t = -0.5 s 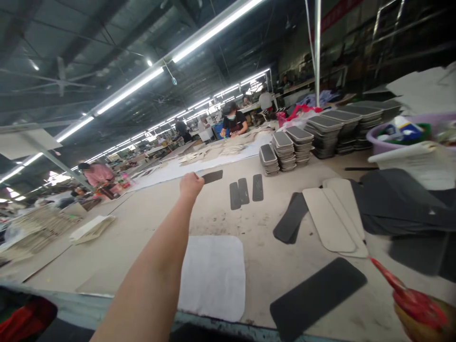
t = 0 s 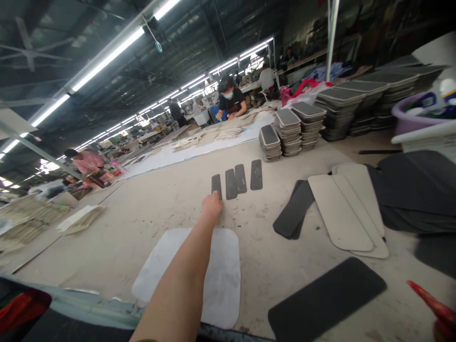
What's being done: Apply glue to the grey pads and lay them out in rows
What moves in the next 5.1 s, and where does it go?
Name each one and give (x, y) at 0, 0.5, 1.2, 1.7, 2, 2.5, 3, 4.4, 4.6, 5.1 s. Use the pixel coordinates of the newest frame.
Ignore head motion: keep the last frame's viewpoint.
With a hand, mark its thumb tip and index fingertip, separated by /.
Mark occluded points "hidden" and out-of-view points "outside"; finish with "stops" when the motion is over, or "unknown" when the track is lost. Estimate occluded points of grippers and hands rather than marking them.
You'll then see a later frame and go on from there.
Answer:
grey rounded pad: (328, 298) (328, 298) (326, 295) (327, 294) (326, 297) (318, 299) stops
left hand: (219, 201)/(219, 199) (219, 205)/(218, 201) outside outside outside outside outside outside stops

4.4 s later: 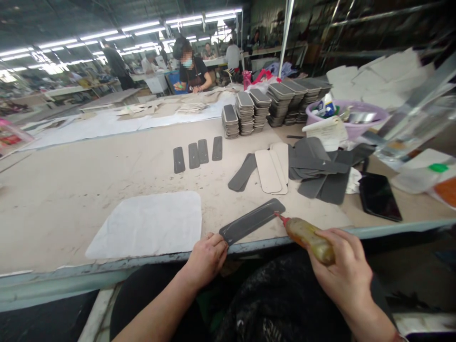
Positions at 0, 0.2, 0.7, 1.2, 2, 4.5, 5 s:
glue squeeze bottle with red nozzle: (308, 237) (277, 251) (290, 240) (300, 235) (323, 228) hidden hidden
grey rounded pad: (252, 221) (252, 221) (251, 222) (249, 222) (252, 223) (153, 153) (165, 162)
left hand: (226, 248)/(227, 251) (227, 248)/(227, 252) (226, 248)/(227, 252) (226, 246)/(228, 252) (225, 247)/(227, 253) (150, 162)/(151, 164) (165, 173)/(166, 172)
right hand: (309, 244)/(316, 233) (283, 257)/(285, 245) (295, 247)/(298, 236) (309, 235)/(316, 227) (322, 230)/(334, 223) unknown

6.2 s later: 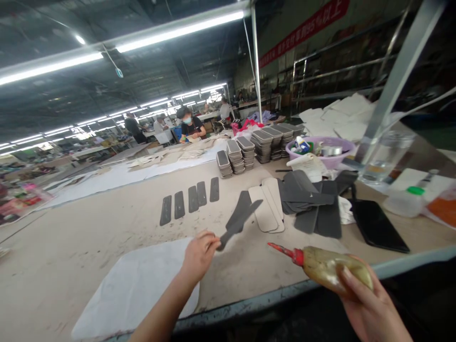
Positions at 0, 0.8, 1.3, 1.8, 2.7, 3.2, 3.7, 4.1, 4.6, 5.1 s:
glue squeeze bottle with red nozzle: (332, 270) (264, 280) (253, 287) (275, 267) (257, 285) (256, 292) (282, 289) (297, 265) (290, 263) (297, 244)
grey rounded pad: (239, 224) (249, 256) stops
left hand: (218, 240)/(220, 241) (224, 291)/(226, 293) (224, 291)/(226, 297) (225, 288)/(228, 294) (225, 290)/(226, 297) (224, 290)/(225, 296) (225, 287)/(226, 296) stops
right hand: (342, 270)/(344, 256) (267, 286)/(273, 268) (257, 294)/(259, 278) (279, 272)/(283, 261) (263, 288)/(266, 275) (259, 296)/(261, 282) (288, 294)/(288, 279) (301, 272)/(305, 260) (294, 267)/(297, 256) (298, 246)/(305, 237)

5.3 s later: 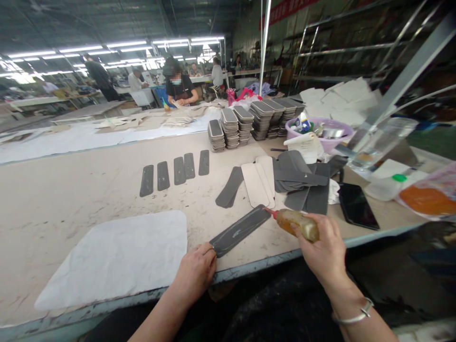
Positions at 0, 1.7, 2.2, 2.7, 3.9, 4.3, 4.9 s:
glue squeeze bottle with red nozzle: (296, 223) hidden hidden hidden hidden (244, 267) (260, 260)
grey rounded pad: (239, 230) (102, 175) (127, 186) stops
grey rounded pad: (229, 187) (229, 187) (229, 187) (229, 187) (241, 242) (244, 240) (242, 238)
left hand: (213, 256)/(214, 263) (92, 178)/(85, 178) (132, 196)/(126, 193) (199, 194)/(198, 192) (206, 264)/(213, 255) (208, 270)/(214, 269) (210, 267)/(215, 265)

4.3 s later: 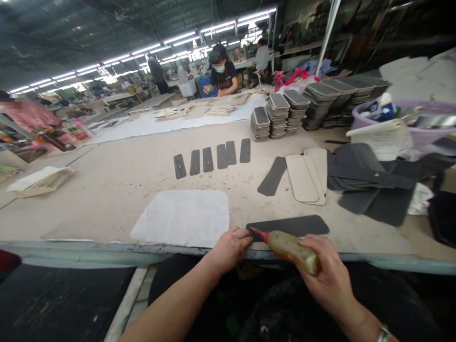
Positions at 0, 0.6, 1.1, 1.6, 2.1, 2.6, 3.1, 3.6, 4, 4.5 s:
glue squeeze bottle with red nozzle: (291, 250) (309, 248) (356, 245) (298, 247) (288, 253) (322, 260) (349, 256) (325, 251) (327, 251) (367, 238)
right hand: (294, 256)/(300, 244) (318, 257)/(317, 244) (358, 250)/(368, 241) (304, 253)/(308, 241) (292, 258)/(296, 246) (327, 267)/(332, 255) (350, 263)/(360, 252) (329, 259)/(334, 247) (336, 259)/(340, 246) (368, 239)/(385, 232)

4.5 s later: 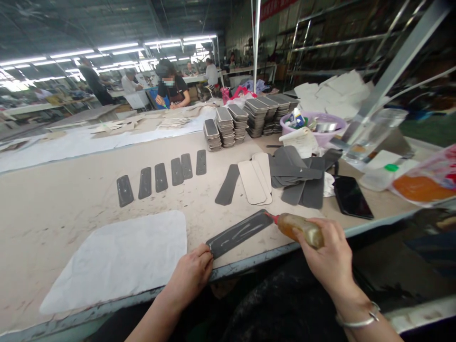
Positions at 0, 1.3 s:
glue squeeze bottle with red nozzle: (298, 229) (305, 244)
right hand: (298, 230)/(307, 221) (304, 242)/(313, 234)

